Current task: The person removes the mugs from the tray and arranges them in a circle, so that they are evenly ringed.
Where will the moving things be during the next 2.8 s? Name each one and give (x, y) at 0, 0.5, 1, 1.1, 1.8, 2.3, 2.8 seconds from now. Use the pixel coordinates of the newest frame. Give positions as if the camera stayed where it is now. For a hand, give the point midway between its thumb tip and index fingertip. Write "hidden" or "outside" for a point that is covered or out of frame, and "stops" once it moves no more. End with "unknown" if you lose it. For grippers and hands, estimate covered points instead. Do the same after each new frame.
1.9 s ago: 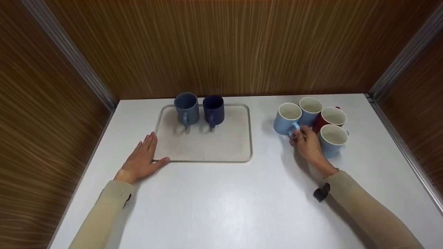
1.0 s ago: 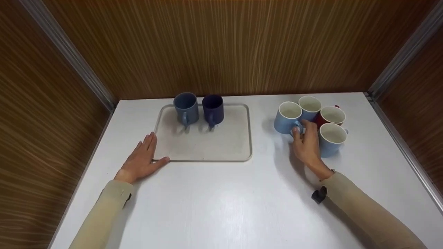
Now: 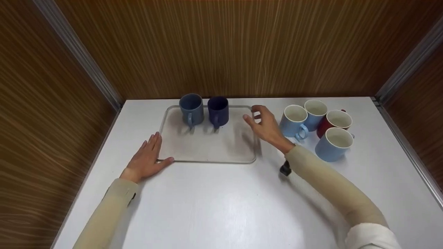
dark navy mug: (218, 111) (218, 111) (218, 111) (218, 111) (218, 111) (221, 109) (230, 106)
right hand: (252, 110) (229, 113) (221, 118) (220, 118) (218, 122) (226, 119) (239, 116)

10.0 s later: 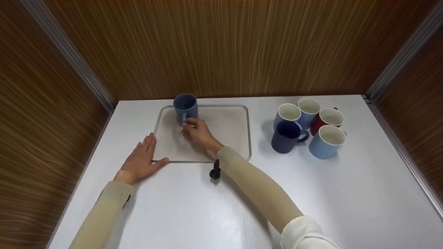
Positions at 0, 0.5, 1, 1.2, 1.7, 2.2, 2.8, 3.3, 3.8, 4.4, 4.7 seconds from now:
slate blue mug with blue interior: (186, 109) (186, 110) (184, 109) (188, 110) (201, 122) (227, 131) (254, 145) (271, 153) (287, 156) (304, 153) (307, 152)
right hand: (186, 123) (188, 124) (195, 122) (200, 123) (218, 135) (247, 145) (278, 159) (296, 166) (312, 167) (326, 167) (329, 166)

